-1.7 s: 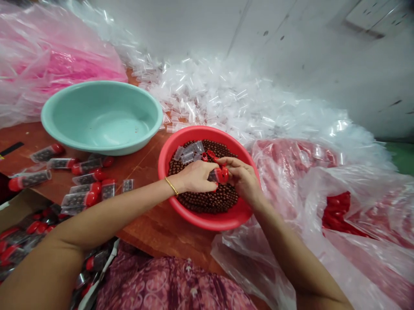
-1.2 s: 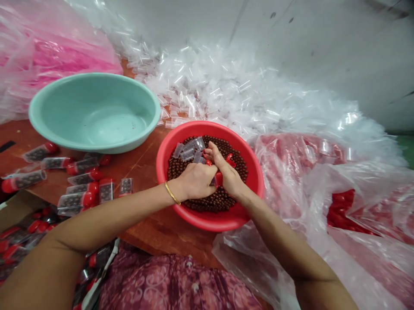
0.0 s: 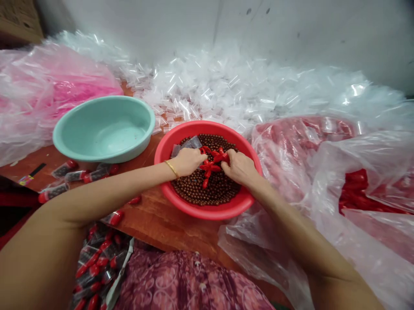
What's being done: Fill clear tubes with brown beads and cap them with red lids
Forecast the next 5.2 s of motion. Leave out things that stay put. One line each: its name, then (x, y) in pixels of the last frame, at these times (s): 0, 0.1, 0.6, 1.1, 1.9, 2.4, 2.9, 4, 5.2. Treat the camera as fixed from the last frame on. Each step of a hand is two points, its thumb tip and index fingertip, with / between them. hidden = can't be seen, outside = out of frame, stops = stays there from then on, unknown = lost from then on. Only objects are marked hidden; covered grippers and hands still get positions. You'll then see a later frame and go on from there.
clear plastic tube: hidden hidden (195, 164) (224, 167) (214, 157) (214, 160) (218, 169) hidden hidden
red lid: (224, 157) (227, 156) (226, 154) (244, 145) (229, 147) (220, 152) (225, 166) hidden hidden
left hand: (199, 162)/(199, 163) (200, 161)/(201, 163) (194, 182)/(192, 188) (229, 175)/(228, 173) (220, 165)/(222, 159) (220, 168)/(219, 163) (221, 179)/(220, 174) (102, 199)/(105, 199) (206, 192)/(203, 194)
right hand: (225, 161)/(226, 158) (225, 159)/(226, 157) (224, 158)/(224, 158) (237, 146)/(238, 149) (233, 147)/(227, 150) (223, 158)/(214, 148) (232, 150)/(217, 157) (232, 165)/(235, 164) (233, 157)/(230, 155)

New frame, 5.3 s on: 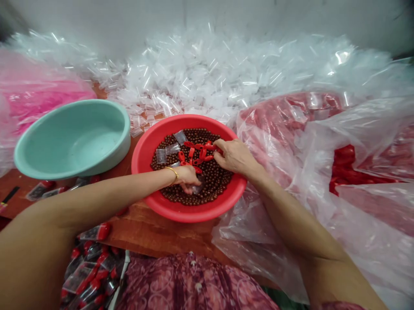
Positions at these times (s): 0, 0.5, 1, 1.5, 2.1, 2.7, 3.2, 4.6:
clear plastic tube: (196, 187) (205, 153) (193, 161) (192, 158) (192, 158) (186, 157) (194, 171) hidden
red lid: (217, 148) (227, 132) (228, 134) (209, 140) (199, 149) (186, 153) (200, 169) hidden
left hand: (201, 185)/(199, 188) (207, 160)/(209, 153) (198, 172)/(200, 156) (197, 168)/(199, 161) (197, 165)/(196, 163) (193, 168)/(197, 158) (194, 180)/(196, 172) (187, 170)/(178, 170)
right hand: (217, 150)/(215, 149) (225, 140)/(222, 137) (221, 139)/(218, 141) (205, 147)/(200, 146) (201, 152)/(202, 145) (193, 165)/(186, 155) (189, 141)/(179, 143) (214, 146)/(209, 146)

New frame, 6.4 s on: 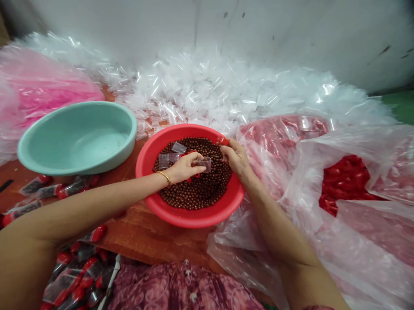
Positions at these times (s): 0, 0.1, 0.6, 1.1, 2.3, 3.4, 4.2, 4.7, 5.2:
clear plastic tube: (202, 164) (201, 164) (199, 159) (200, 163) (196, 157) (196, 163) (203, 179) (196, 172) hidden
red lid: (223, 141) (224, 142) (210, 154) (214, 164) (211, 152) (202, 157) (211, 177) (206, 170) hidden
left hand: (205, 169)/(204, 163) (204, 169)/(203, 162) (203, 166)/(205, 162) (205, 169)/(207, 167) (202, 165)/(203, 162) (202, 172)/(199, 165) (204, 188)/(200, 185) (194, 179)/(193, 175) (62, 225)/(73, 220)
right hand: (220, 146)/(217, 146) (221, 146)/(219, 148) (204, 163)/(205, 155) (207, 169)/(211, 168) (208, 158)/(208, 152) (211, 162)/(204, 150) (216, 143)/(198, 151) (205, 134)/(187, 141) (197, 167)/(199, 169)

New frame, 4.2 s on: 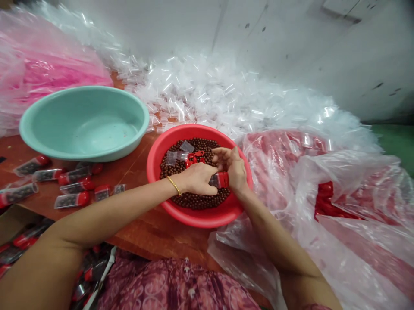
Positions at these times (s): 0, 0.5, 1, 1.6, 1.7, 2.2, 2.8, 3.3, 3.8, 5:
clear plastic tube: (214, 180) (209, 172) hidden hidden hidden hidden hidden hidden hidden hidden
red lid: (223, 179) (218, 171) hidden hidden hidden hidden hidden hidden hidden hidden
clear plastic tube: (171, 158) (171, 158) (171, 158) (189, 177) (192, 180) (206, 195) (215, 158) (214, 155) (214, 157) (213, 181)
red lid: hidden hidden hidden (212, 159) (213, 158) (221, 150) (236, 143) (232, 144) (227, 148) (222, 180)
left hand: (213, 189)/(210, 186) (206, 179)/(205, 175) (66, 211)/(75, 207) (182, 158)/(176, 154) (186, 158)/(179, 153) (211, 196)/(208, 197) (217, 166)/(216, 157) (218, 164)/(216, 155) (216, 166)/(217, 159) (212, 189)/(210, 185)
right hand: (233, 147)/(211, 152) (222, 136)/(200, 141) (205, 168)/(205, 169) (213, 164)/(216, 164) (213, 163)/(216, 163) (219, 156)/(220, 156) (231, 147)/(231, 149) (228, 149)/(230, 151) (229, 151)/(220, 153) (227, 147)/(206, 147)

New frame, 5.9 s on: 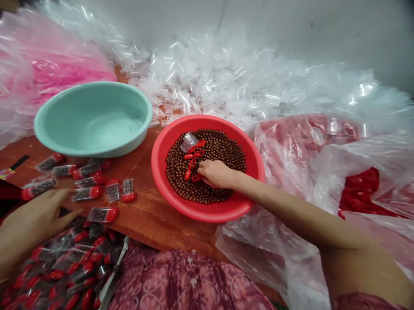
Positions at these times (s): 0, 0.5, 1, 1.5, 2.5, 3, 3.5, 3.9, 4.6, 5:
clear plastic tube: (186, 146) (192, 143) (204, 181) (209, 173) (218, 152) (214, 153) (217, 166) (217, 178) hidden hidden
red lid: hidden (218, 154) (235, 139) (246, 135) (235, 141) (223, 149) (225, 166) (224, 178) hidden hidden
clear plastic tube: (191, 139) (191, 139) (191, 139) (191, 139) (191, 139) (191, 139) (191, 139) (191, 139) (191, 139) (189, 148)
red lid: hidden hidden hidden hidden hidden hidden hidden hidden (194, 179) (216, 169)
right hand: (203, 176)/(202, 176) (221, 159)/(223, 161) (230, 145)/(233, 146) (238, 140)/(239, 143) (234, 147)/(223, 147) (225, 157)/(217, 144) (237, 143)/(217, 153) (220, 141)/(205, 138) (194, 172)/(192, 172) (213, 171)/(212, 170)

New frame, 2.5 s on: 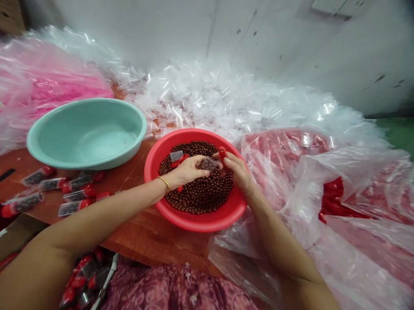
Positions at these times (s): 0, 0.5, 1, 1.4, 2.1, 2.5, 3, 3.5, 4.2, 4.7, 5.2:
clear plastic tube: (208, 164) (204, 165) (207, 176) (208, 188) hidden hidden hidden hidden hidden hidden hidden
red lid: (222, 153) (212, 160) (214, 176) (214, 188) hidden hidden hidden hidden hidden hidden hidden
clear plastic tube: (177, 156) (177, 156) (177, 156) (177, 156) (177, 156) (178, 162) (180, 169) (185, 161) (205, 155) (207, 161) (208, 167)
red lid: hidden hidden hidden hidden (187, 190) (207, 180) (219, 168) (218, 166) (218, 155) (223, 147) (217, 159)
left hand: (210, 174)/(213, 165) (210, 171)/(208, 166) (209, 185)/(205, 182) (208, 197)/(206, 191) unknown
right hand: (221, 158)/(212, 158) (214, 168)/(206, 156) (223, 155)/(207, 164) (208, 154)/(196, 150) (187, 183)/(185, 183) (204, 181)/(204, 181) (212, 171)/(211, 171) (212, 164)/(215, 168) (223, 161)/(220, 155) (226, 153)/(224, 148) (210, 165)/(209, 161)

